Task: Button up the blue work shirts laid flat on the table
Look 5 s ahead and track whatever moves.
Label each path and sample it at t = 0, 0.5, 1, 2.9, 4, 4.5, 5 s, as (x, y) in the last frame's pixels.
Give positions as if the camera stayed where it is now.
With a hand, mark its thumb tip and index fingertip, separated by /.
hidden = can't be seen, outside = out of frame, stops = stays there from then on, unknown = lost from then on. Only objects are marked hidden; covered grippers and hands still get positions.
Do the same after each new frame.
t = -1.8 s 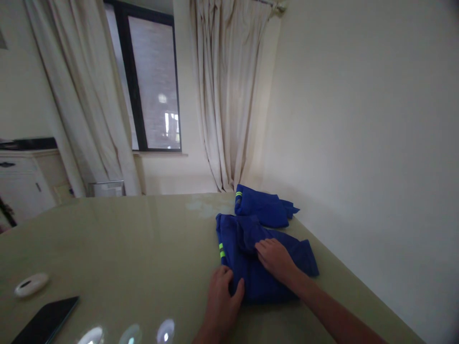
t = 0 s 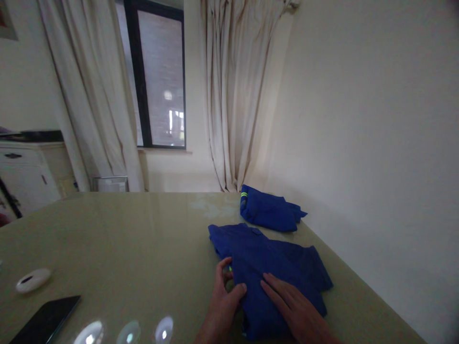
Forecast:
blue work shirt with reflective stripes: (269, 272) (304, 225) (277, 189) (235, 290) (230, 289) (229, 290) (262, 286)
left hand: (245, 283)/(230, 259) (220, 265)/(215, 260) (219, 262)/(224, 265) (190, 254)/(193, 249) (189, 289)/(185, 268) outside/(212, 304) unknown
right hand: (276, 329)/(259, 287) (293, 171)/(294, 176) (263, 195)/(260, 190) outside/(244, 319) unknown

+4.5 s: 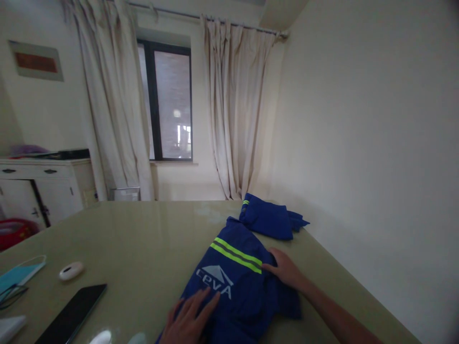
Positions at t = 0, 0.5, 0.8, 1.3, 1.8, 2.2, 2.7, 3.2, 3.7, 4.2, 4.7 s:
blue work shirt with reflective stripes: (229, 287) (258, 281) (256, 281) (235, 285) (220, 267) (227, 268) (220, 269) (213, 271) (211, 255) (211, 247) (212, 249)
right hand: (263, 264)/(265, 255) (262, 213)/(263, 218) (218, 237)/(208, 218) (272, 249)/(272, 238) (285, 203)/(285, 203) (264, 213)/(267, 201) unknown

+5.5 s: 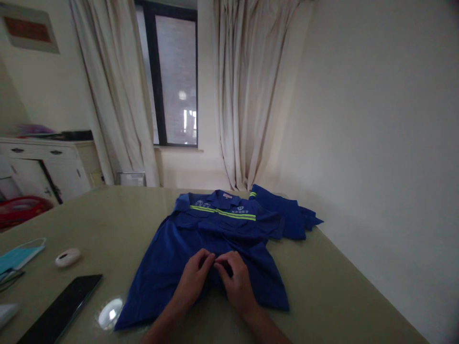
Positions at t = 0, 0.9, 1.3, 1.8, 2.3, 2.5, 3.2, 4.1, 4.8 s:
left hand: (214, 253)/(213, 264) (215, 264)/(214, 268) (217, 263)/(215, 270) (218, 264)/(217, 271) (216, 264)/(215, 271) (216, 264)/(215, 271) (217, 262)/(217, 268) (214, 263)/(218, 269) (218, 262)/(219, 262)
right hand: (215, 266)/(214, 266) (217, 270)/(216, 274) (217, 270)/(217, 275) (218, 271)/(217, 275) (218, 271)/(215, 276) (218, 272)/(215, 277) (219, 268)/(216, 273) (221, 266)/(219, 271) (221, 261)/(220, 265)

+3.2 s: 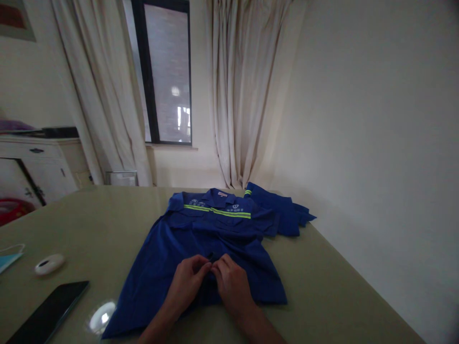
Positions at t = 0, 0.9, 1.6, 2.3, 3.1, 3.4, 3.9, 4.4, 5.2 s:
blue work shirt with reflective stripes: (209, 246) (210, 244) (211, 245) (210, 253) (212, 262) (214, 267) (215, 265) (214, 263) (212, 256)
left hand: (211, 263)/(212, 268) (209, 263)/(213, 269) (212, 262)/(214, 262) (215, 298)/(216, 305) (206, 269)/(206, 260) (213, 262)/(208, 272) (212, 259)/(213, 267) (213, 264)/(212, 277) (213, 249)/(213, 253)
right hand: (214, 268)/(211, 274) (216, 266)/(214, 271) (216, 261)/(215, 266) (223, 251)/(223, 253) (224, 278)/(222, 276) (223, 280)/(224, 277) (219, 267)/(219, 269) (220, 284)/(216, 285) (216, 253)/(214, 255)

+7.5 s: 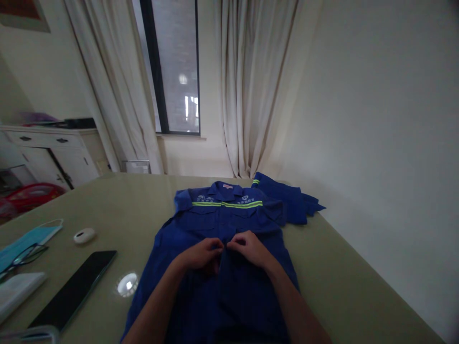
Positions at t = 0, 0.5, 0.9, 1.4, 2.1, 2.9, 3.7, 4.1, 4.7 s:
blue work shirt with reflective stripes: (222, 247) (221, 247) (221, 246) (221, 246) (220, 245) (222, 245) (221, 254) (219, 264) (222, 261)
left hand: (225, 249)/(224, 252) (223, 241)/(222, 243) (220, 231)/(219, 234) (218, 236)/(220, 235) (219, 232)/(219, 235) (222, 232)/(222, 231) (213, 251)/(220, 240) (210, 278)/(218, 267) (221, 233)/(222, 237)
right hand: (227, 241)/(229, 250) (226, 248)/(225, 248) (225, 239)/(222, 239) (224, 242)/(221, 246) (223, 240)/(219, 241) (227, 238)/(225, 240) (229, 247)/(226, 249) (223, 244)/(221, 240) (225, 238)/(223, 242)

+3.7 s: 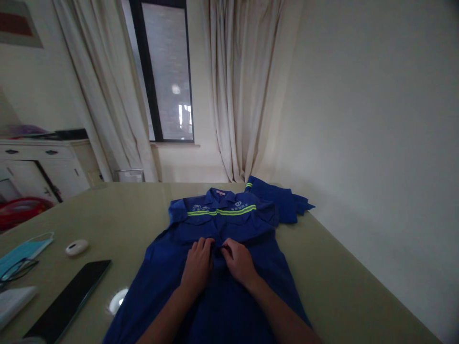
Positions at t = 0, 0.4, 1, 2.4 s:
blue work shirt with reflective stripes: (217, 256) (215, 266) (217, 263) (218, 263)
left hand: (208, 254)/(215, 243) (206, 281)/(213, 270) (216, 236)/(217, 240) (216, 241)/(216, 243)
right hand: (223, 249)/(221, 251) (218, 246)/(216, 242) (220, 241)/(218, 245) (224, 231)/(221, 238)

